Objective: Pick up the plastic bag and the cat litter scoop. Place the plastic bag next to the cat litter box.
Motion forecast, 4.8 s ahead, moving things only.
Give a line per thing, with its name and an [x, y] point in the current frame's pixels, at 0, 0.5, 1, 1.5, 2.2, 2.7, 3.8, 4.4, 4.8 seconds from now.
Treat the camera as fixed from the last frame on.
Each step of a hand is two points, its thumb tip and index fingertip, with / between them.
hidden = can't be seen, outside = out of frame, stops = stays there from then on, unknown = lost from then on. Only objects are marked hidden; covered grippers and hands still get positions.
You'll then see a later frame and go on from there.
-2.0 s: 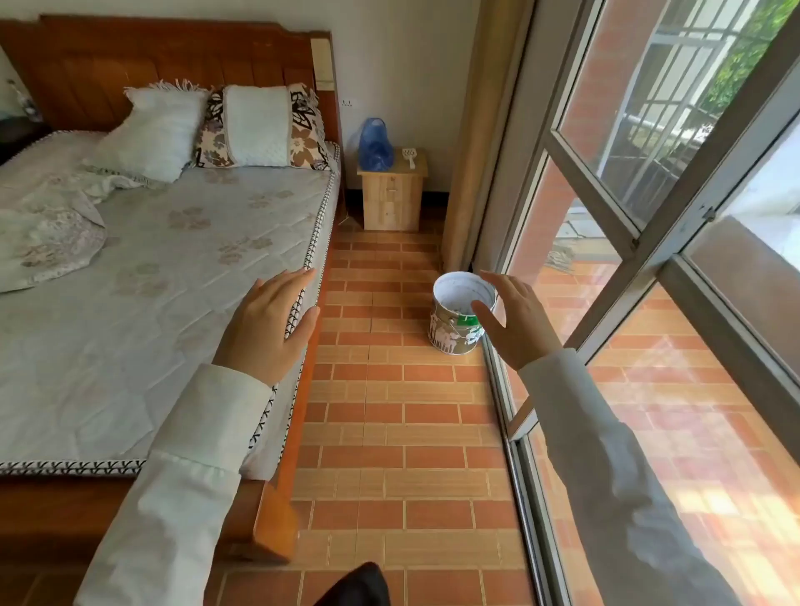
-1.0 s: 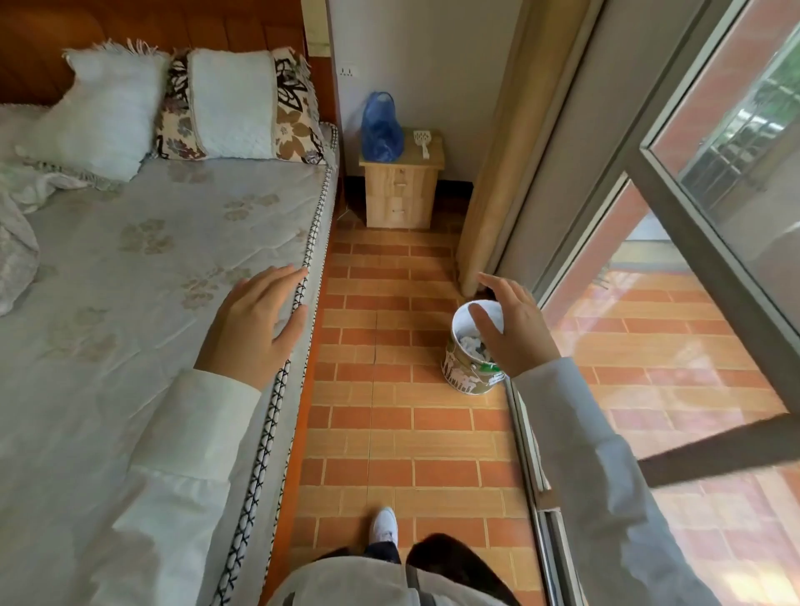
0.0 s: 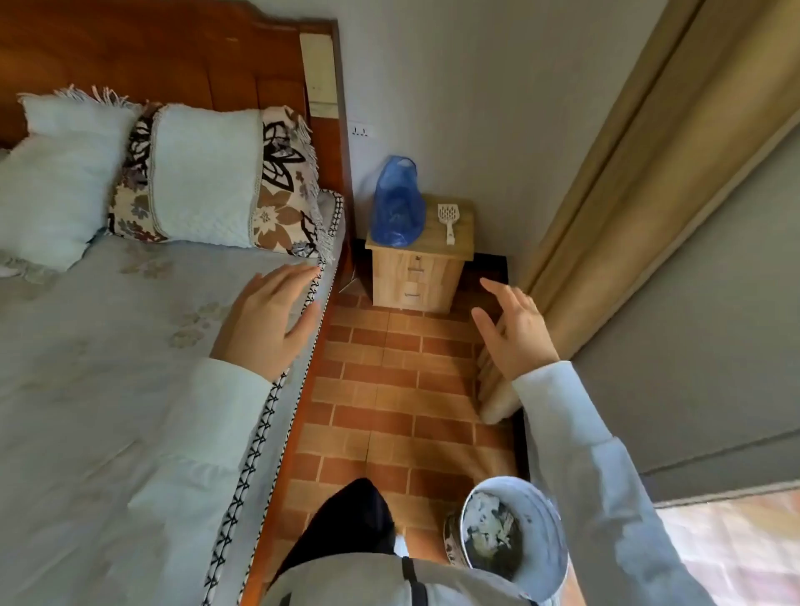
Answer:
blue plastic bag: [398, 204] [398, 204] [398, 204] [398, 204] [398, 204] [396, 200] [386, 185] [380, 177] [380, 227]
white slotted litter scoop: [449, 219] [449, 219] [449, 219] [449, 219] [449, 219] [446, 217] [418, 151] [378, 145] [347, 194]
left hand: [312, 303]/[314, 270] [354, 186]/[354, 169] [382, 130]/[381, 119] [393, 149]/[386, 144] [396, 221]/[385, 231] [392, 228]/[387, 237] [353, 178]/[351, 196] [351, 198]/[353, 212] [382, 281]/[384, 303]
right hand: [477, 309]/[484, 279] [459, 201]/[463, 188] [464, 139]/[468, 133] [464, 139]/[465, 140] [447, 215]/[453, 217] [446, 227]/[451, 228] [424, 155]/[426, 158] [396, 146]/[397, 150] [369, 191]/[369, 194]

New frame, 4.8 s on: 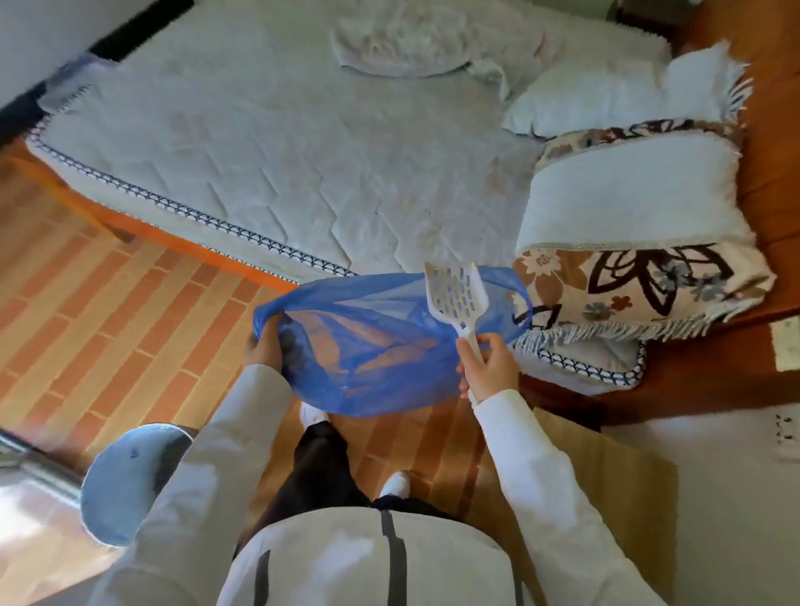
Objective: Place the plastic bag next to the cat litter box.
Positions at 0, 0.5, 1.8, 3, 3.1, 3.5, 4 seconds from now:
blue plastic bag: [385, 341] [139, 280] outside outside outside outside outside
white slotted litter scoop: [459, 305] [199, 217] outside outside outside outside outside
left hand: [276, 317]/[269, 328] [23, 304]/[39, 321] outside outside outside outside outside
right hand: [460, 337]/[465, 342] [221, 249]/[229, 253] outside outside outside outside outside

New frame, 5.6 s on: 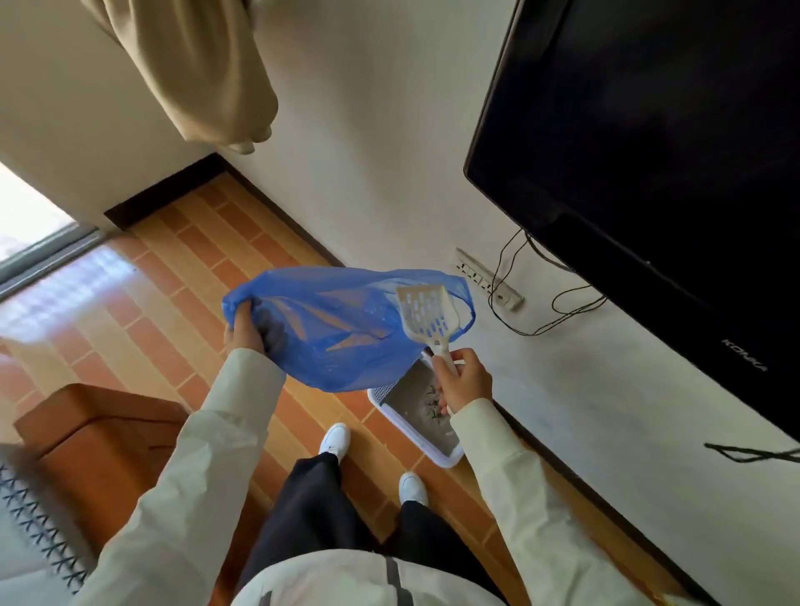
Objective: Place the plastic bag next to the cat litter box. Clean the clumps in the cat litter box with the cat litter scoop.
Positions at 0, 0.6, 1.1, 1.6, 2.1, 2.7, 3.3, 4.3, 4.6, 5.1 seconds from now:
blue plastic bag: [346, 325] [345, 341] [345, 349] [363, 349] [356, 344] [352, 351] stops
white slotted litter scoop: [430, 321] [404, 318] [377, 340] [382, 353] [380, 357] [391, 366] [421, 380] [444, 426] [435, 414] [427, 397]
right hand: [436, 350]/[443, 357] [413, 340]/[420, 341] [384, 355]/[389, 354] [390, 366]/[393, 366] [388, 369]/[391, 369] [399, 378]/[402, 377] [427, 394]/[431, 391] [452, 435]/[452, 436] [438, 422]/[442, 422] [429, 415]/[433, 417]

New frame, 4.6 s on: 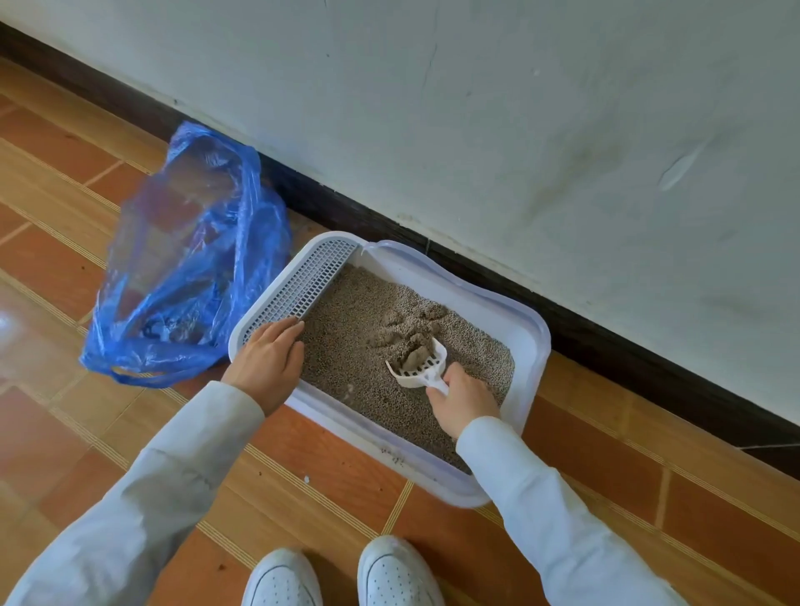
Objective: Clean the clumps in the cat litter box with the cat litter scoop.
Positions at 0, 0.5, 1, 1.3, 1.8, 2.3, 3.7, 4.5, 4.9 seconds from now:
white slotted litter scoop: [421, 367] [391, 325] [399, 319] [407, 306] [409, 296] [318, 264] [256, 229] [372, 354] [342, 334]
left hand: [299, 340]/[300, 321] [279, 350]/[281, 327] [277, 351]/[279, 326] [275, 352]/[277, 329] [270, 359]/[271, 335] [172, 345]/[164, 321] [135, 319]/[107, 317] [257, 355]/[267, 337] [254, 359]/[266, 341]
right hand: [431, 384]/[443, 385] [406, 371]/[416, 371] [423, 363]/[432, 364] [428, 354]/[437, 354] [433, 343]/[442, 342] [343, 300]/[353, 299] [287, 255]/[293, 256] [396, 366]/[398, 369] [365, 355]/[370, 356]

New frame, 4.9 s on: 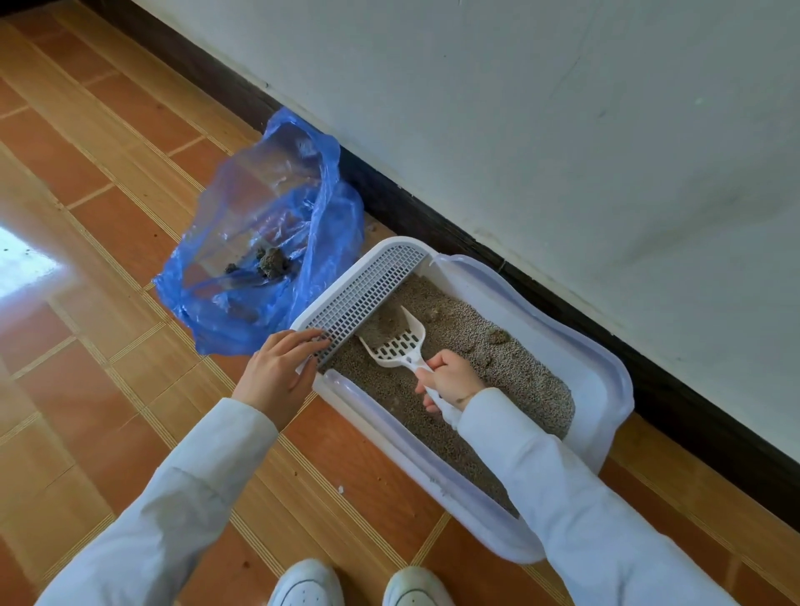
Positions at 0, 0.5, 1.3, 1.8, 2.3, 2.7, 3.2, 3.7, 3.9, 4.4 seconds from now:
white slotted litter scoop: [399, 346] [449, 324] [399, 288] [279, 220] [249, 233] [291, 202] [485, 367] [506, 380] [478, 364] [472, 347]
left hand: [312, 359]/[326, 342] [311, 362]/[325, 344] [285, 348]/[299, 331] [257, 338]/[262, 315] [257, 332]/[261, 314] [293, 337]/[295, 314] [336, 333]/[346, 314] [351, 340]/[363, 322] [347, 342]/[358, 322] [335, 345]/[345, 323]
right hand: [419, 372]/[425, 375] [471, 368]/[477, 371] [426, 325]/[431, 328] [306, 243]/[317, 232] [300, 243]/[276, 219] [327, 240]/[331, 219] [508, 397]/[509, 408] [527, 402]/[521, 411] [493, 389]/[490, 393] [496, 394]/[498, 396]

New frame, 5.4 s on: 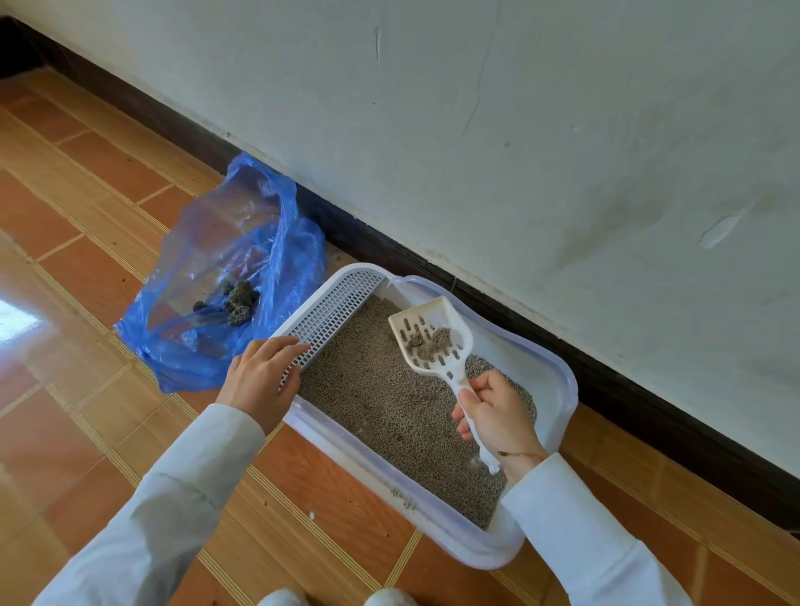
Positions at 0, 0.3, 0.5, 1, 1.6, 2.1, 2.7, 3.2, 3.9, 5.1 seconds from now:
white slotted litter scoop: [435, 345] [420, 341] [388, 320] [249, 247] [220, 245] [385, 340] [417, 356] [367, 334] [419, 352] [389, 331]
left hand: [297, 367]/[307, 344] [293, 366]/[303, 343] [273, 363]/[282, 342] [208, 354]/[216, 331] [218, 352]/[224, 327] [266, 355]/[276, 331] [296, 362]/[308, 339] [283, 368]/[295, 343] [292, 363]/[302, 340] [279, 364]/[289, 342]
right hand: [459, 389]/[461, 394] [449, 385]/[449, 388] [418, 360]/[419, 365] [281, 273]/[290, 270] [266, 265]/[250, 234] [424, 366]/[426, 371] [440, 365]/[443, 375] [393, 362]/[392, 361] [457, 383]/[455, 389] [423, 363]/[427, 368]

